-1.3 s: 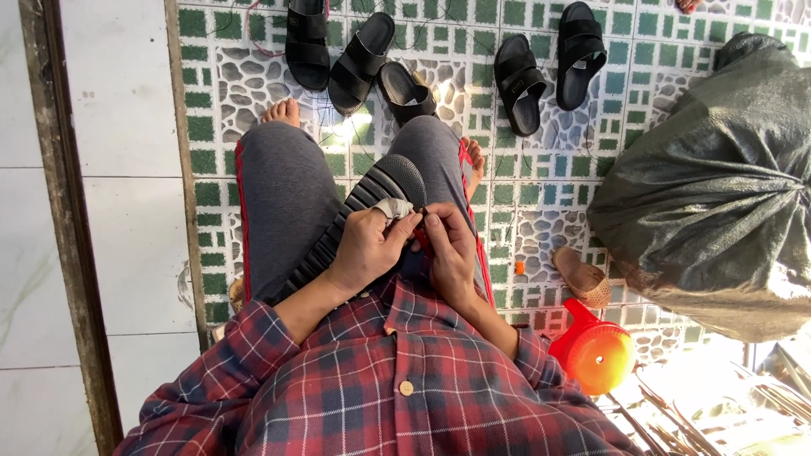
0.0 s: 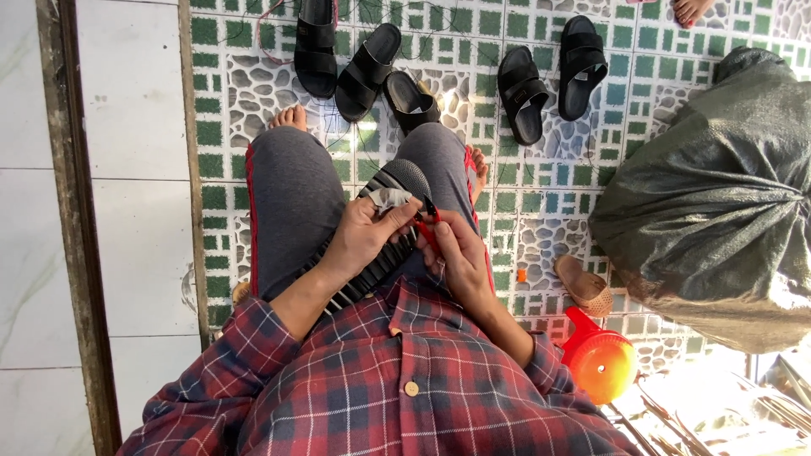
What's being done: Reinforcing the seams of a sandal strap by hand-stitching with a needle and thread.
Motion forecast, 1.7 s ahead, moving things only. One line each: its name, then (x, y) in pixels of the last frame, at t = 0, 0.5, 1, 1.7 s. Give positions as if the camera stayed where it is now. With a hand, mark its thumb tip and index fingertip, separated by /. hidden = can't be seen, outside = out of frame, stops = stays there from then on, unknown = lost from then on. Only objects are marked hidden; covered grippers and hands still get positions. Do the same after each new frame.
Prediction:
red thread snips: (430, 227) (426, 235) stops
left hand: (413, 208)/(414, 207) (414, 210)/(412, 214) (414, 209)/(412, 219) (423, 231)/(422, 192)

